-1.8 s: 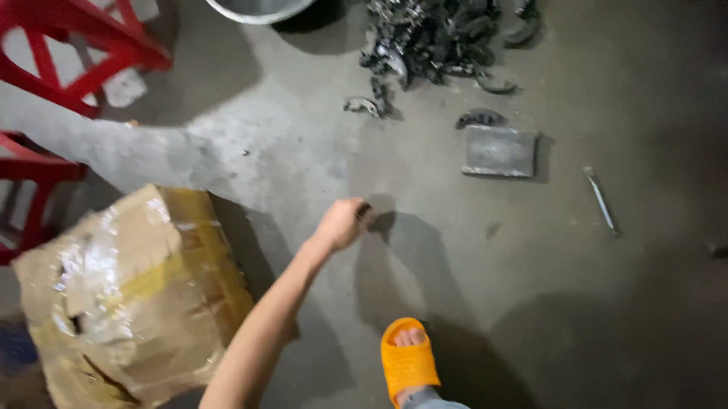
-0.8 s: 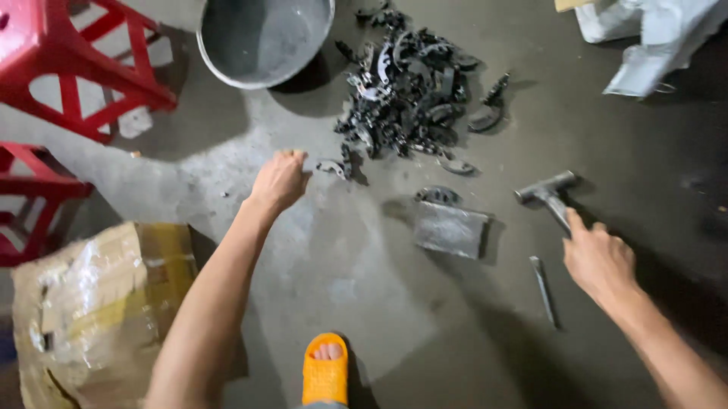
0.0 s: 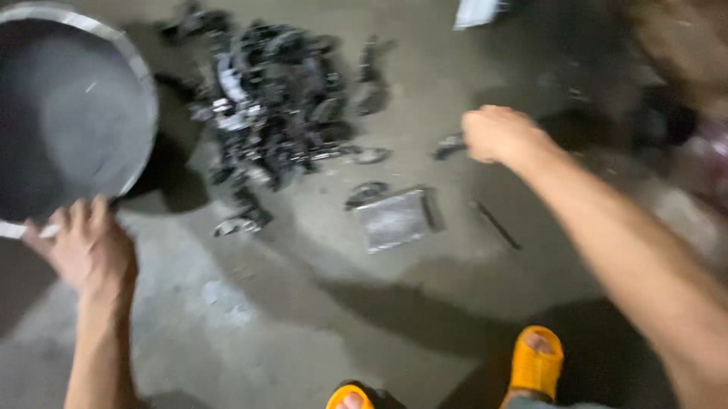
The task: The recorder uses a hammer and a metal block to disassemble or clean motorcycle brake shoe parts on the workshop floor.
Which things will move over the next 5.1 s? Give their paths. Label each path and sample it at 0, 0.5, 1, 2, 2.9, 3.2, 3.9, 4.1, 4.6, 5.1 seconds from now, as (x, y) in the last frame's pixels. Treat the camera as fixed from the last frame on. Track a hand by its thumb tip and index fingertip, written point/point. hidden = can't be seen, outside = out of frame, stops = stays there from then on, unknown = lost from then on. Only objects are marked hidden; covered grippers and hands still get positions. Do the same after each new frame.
metal hammer: (460, 143) (469, 156) (485, 170) (470, 222) (437, 220) (434, 180) (440, 163) (442, 166) (447, 187) (468, 206)
round metal basin: (63, 119) (121, 157) (73, 200) stops
dark curved brake shoe: (366, 192) (366, 192) (366, 192) (390, 225) (390, 225) (369, 245) (96, 199) stops
silver curved brake shoe: (235, 225) (235, 225) (235, 225) (235, 225) (235, 225) (235, 225) (235, 225) (236, 229) (316, 228) (386, 227)
left hand: (102, 221)/(99, 201) (167, 250)/(151, 222) (322, 230)/(316, 220) (386, 232)/(372, 227) (384, 232)/(367, 238) (371, 244)/(356, 247) (227, 234)/(205, 221) (227, 253)/(217, 238) (402, 225)/(403, 221) (389, 237)/(374, 229)
right hand: (486, 144)/(486, 150) (477, 182)/(474, 175) (476, 198)/(481, 197) (437, 230)/(463, 245) (437, 231)/(451, 239) (439, 206)/(448, 188) (459, 179)/(465, 179) (460, 183)/(465, 185) (446, 207)/(451, 198) (460, 235)/(468, 227)

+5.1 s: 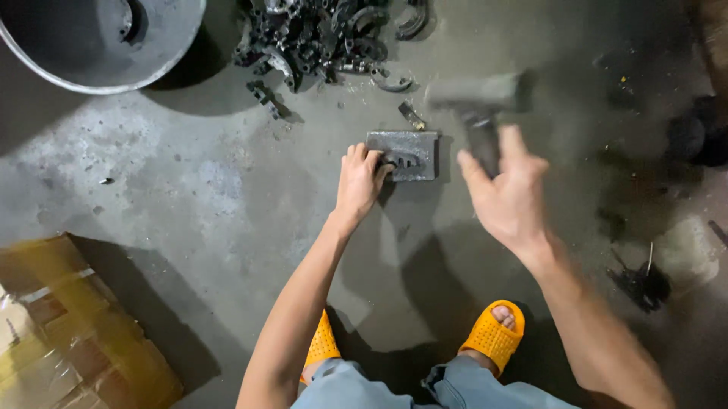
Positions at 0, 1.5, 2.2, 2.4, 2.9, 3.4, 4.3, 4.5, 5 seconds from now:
metal hammer: (482, 127) (468, 137) (466, 119) (485, 140) (483, 133) (481, 134) (474, 158) (463, 141) (479, 111)
silver curved brake shoe: (395, 162) outside stops
black curved brake shoe: (265, 99) (269, 104) (402, 154) (397, 153) (130, 36) (128, 23) stops
grey curved brake shoe: (282, 66) (282, 66) (282, 66) (282, 66) (282, 66) (291, 73) (399, 161) stops
left hand: (395, 171)/(382, 159) (276, 116)/(271, 123) (395, 161)/(385, 152) (394, 158)/(383, 153) (140, 53)/(152, 73) (308, 88)/(290, 76) (393, 171)/(379, 156) (391, 167)/(380, 161) (396, 168)/(381, 166)
right hand: (465, 156)/(476, 149) (460, 159)/(482, 143) (457, 149)/(470, 141) (459, 139)/(466, 175) (469, 153)/(480, 149) (470, 152)/(494, 139) (466, 178)/(476, 175) (453, 163)/(468, 162) (460, 137)/(478, 111)

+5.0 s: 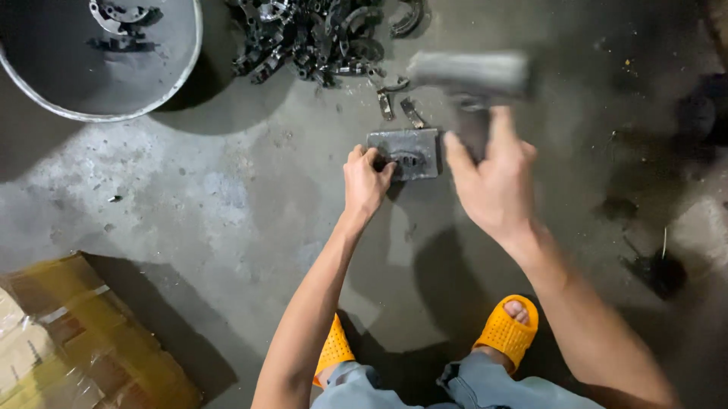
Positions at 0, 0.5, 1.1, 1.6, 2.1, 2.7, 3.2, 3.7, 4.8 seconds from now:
metal hammer: (473, 111) (484, 135) (467, 112) (466, 100) (462, 138) (450, 160) (425, 158) (436, 149) (487, 134)
grey curved brake shoe: (399, 160) (398, 164) (114, 62) (127, 61) stops
black curved brake shoe: hidden hidden hidden (304, 53) (343, 168) (398, 158) stops
left hand: (394, 169)/(380, 168) (393, 172)/(379, 172) (135, 66)/(112, 88) (330, 73)/(320, 60) (330, 164)/(334, 177) (399, 173)/(384, 158) (395, 165)/(382, 162) (395, 166)/(379, 165) (394, 173)/(376, 175)
right hand: (456, 138)/(472, 111) (466, 151)/(481, 145) (469, 136)/(481, 120) (470, 122)/(481, 119) (452, 167)/(458, 165) (446, 181)/(459, 176) (433, 185)/(443, 154) (438, 174)/(451, 157) (458, 144)/(479, 138)

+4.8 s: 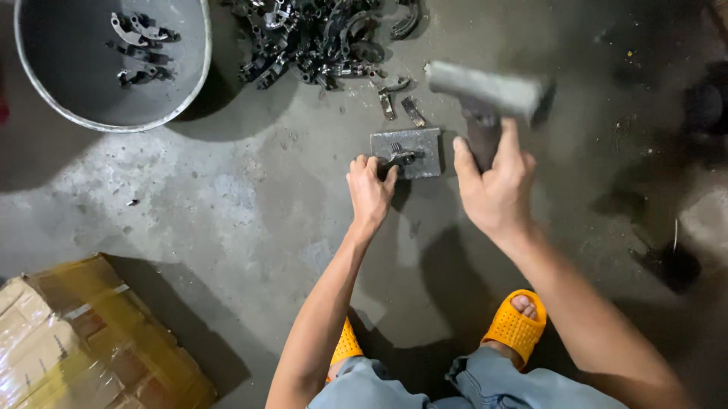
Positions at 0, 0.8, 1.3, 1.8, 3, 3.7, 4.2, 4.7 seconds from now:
metal hammer: (483, 125) (457, 155) (481, 127) (466, 107) (481, 142) (430, 157) (454, 141) (486, 113)
black curved brake shoe: (399, 159) (392, 169) (314, 140) (110, 61) stops
black curved brake shoe: hidden hidden hidden (290, 79) (403, 165) stops
left hand: (398, 171)/(381, 173) (393, 178)/(378, 182) (317, 145)/(306, 150) (302, 81)/(286, 71) (396, 178)/(382, 159) (403, 171)/(389, 168) (401, 174)/(385, 174) (401, 177)/(383, 179)
right hand: (456, 137)/(476, 130) (451, 179)/(465, 176) (477, 154)/(491, 145) (474, 129)/(492, 109) (472, 165)/(485, 166) (434, 184)/(447, 168) (445, 166)/(464, 156) (467, 147)/(484, 133)

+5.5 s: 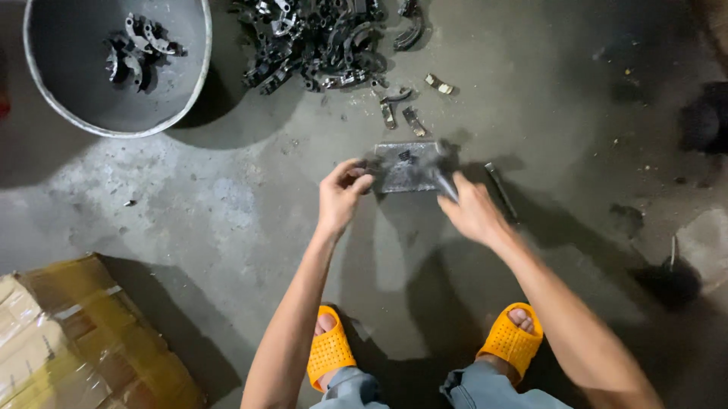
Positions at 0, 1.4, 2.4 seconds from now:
metal hammer: (445, 182) (487, 104) (483, 107)
black curved brake shoe: (364, 170) (108, 25) hidden
black curved brake shoe: (274, 80) (259, 69) outside
left hand: (374, 179)/(365, 163) (281, 98)/(268, 86) (286, 106)/(301, 117)
right hand: (437, 204)/(447, 188) (506, 122)/(516, 131) (499, 123)/(510, 114)

